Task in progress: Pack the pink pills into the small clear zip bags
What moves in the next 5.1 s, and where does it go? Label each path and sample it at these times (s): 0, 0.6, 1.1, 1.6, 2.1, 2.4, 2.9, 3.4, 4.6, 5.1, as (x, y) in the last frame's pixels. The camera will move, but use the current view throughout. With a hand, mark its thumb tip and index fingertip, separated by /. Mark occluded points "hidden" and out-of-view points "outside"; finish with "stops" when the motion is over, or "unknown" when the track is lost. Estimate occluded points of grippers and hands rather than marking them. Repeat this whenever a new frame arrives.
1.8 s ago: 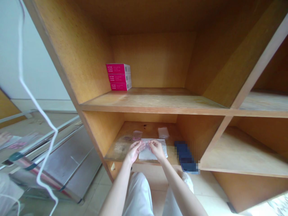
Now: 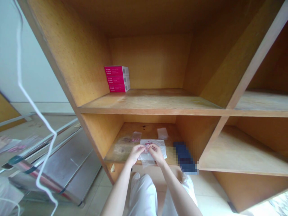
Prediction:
small clear zip bag: (148, 158) (148, 158) (147, 158) (147, 157) (147, 154) (147, 154) (147, 154) (146, 152) (147, 157) (147, 157)

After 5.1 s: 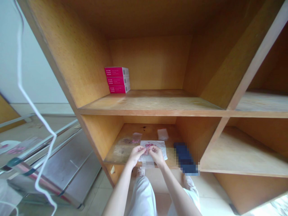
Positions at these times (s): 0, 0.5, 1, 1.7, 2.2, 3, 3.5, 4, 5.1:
small clear zip bag: (147, 158) (147, 155) (148, 152) (148, 151) (148, 147) (146, 144) (159, 130) (162, 132) (162, 133)
left hand: (146, 150)/(146, 151) (145, 148)/(145, 149) (145, 148)/(145, 149) (144, 147)/(144, 149) (146, 151)/(146, 147) (143, 146)/(144, 146) stops
right hand: (148, 149)/(148, 151) (150, 146)/(149, 149) (154, 144)/(153, 148) (155, 144)/(153, 148) (156, 144)/(155, 150) (152, 146)/(151, 144) (160, 131)/(162, 129) (163, 131)/(165, 129) (162, 135)/(162, 133)

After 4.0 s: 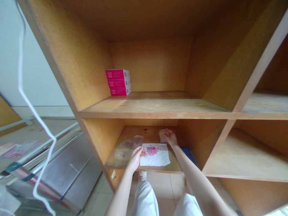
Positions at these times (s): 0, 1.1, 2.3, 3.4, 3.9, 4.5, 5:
small clear zip bag: (138, 141) (138, 141) (138, 140) (140, 140) (141, 149) (139, 149) (138, 151)
left hand: (143, 148)/(144, 149) (143, 149)/(144, 149) (142, 145)/(141, 145) (133, 140)/(132, 141) (134, 146)/(134, 146) (134, 146)/(132, 145) (137, 150)/(139, 151)
right hand: (165, 133)/(167, 132) (164, 138)/(164, 136) (161, 148)/(160, 144) (161, 148)/(160, 144) (160, 148)/(158, 145) (146, 147)/(145, 148) (140, 149)/(139, 149)

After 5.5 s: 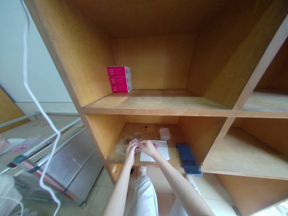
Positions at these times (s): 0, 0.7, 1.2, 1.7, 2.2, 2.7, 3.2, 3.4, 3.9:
small clear zip bag: (138, 147) (137, 147) (138, 147) (136, 144) (137, 145) (138, 143) (139, 143) (140, 143) (140, 140)
right hand: (141, 145)/(137, 148) (141, 146)/(138, 150) (140, 145)/(138, 149) (139, 140)/(139, 140) (139, 145)/(139, 146) (140, 139)/(140, 142) (142, 142)/(138, 142) (142, 144)/(140, 144) (142, 142)/(143, 143)

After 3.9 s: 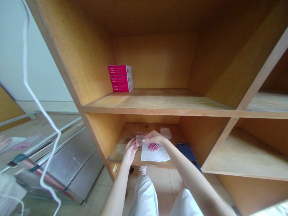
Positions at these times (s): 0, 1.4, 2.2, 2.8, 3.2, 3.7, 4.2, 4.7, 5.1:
small clear zip bag: (141, 140) (142, 143) (141, 141) (142, 141) (147, 143) (153, 145) (154, 145) (151, 145) (150, 145)
left hand: (136, 145)/(134, 139) (139, 147)/(137, 139) (137, 146)/(136, 140) (138, 146)/(137, 140) (144, 147)/(142, 140) (153, 148)/(151, 141) (153, 147)/(150, 141) (148, 147)/(146, 141) (146, 147)/(144, 141)
right hand: (143, 142)/(144, 143) (142, 145)/(141, 146) (165, 135)/(159, 133) (165, 139)/(159, 135) (165, 139)/(158, 136) (160, 137)/(154, 137) (164, 139)/(157, 137) stops

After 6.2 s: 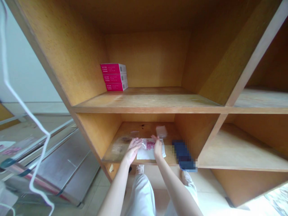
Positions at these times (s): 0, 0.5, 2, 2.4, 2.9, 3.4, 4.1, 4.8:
small clear zip bag: (144, 143) (142, 142) (141, 139) (141, 144) (141, 145) (141, 153) (144, 154) (143, 157)
left hand: (140, 146)/(138, 139) (138, 146)/(135, 137) (134, 144)/(136, 138) (138, 144)/(138, 143) (137, 144)/(136, 144) (139, 145)/(137, 146) (142, 147)/(142, 148) (144, 148)/(144, 149)
right hand: (158, 137)/(152, 136) (149, 138)/(149, 137) (149, 139)/(149, 135) (146, 144)/(144, 137) (145, 142)/(145, 145) (146, 144)/(146, 148) (146, 146)/(146, 148) (145, 148)/(145, 150)

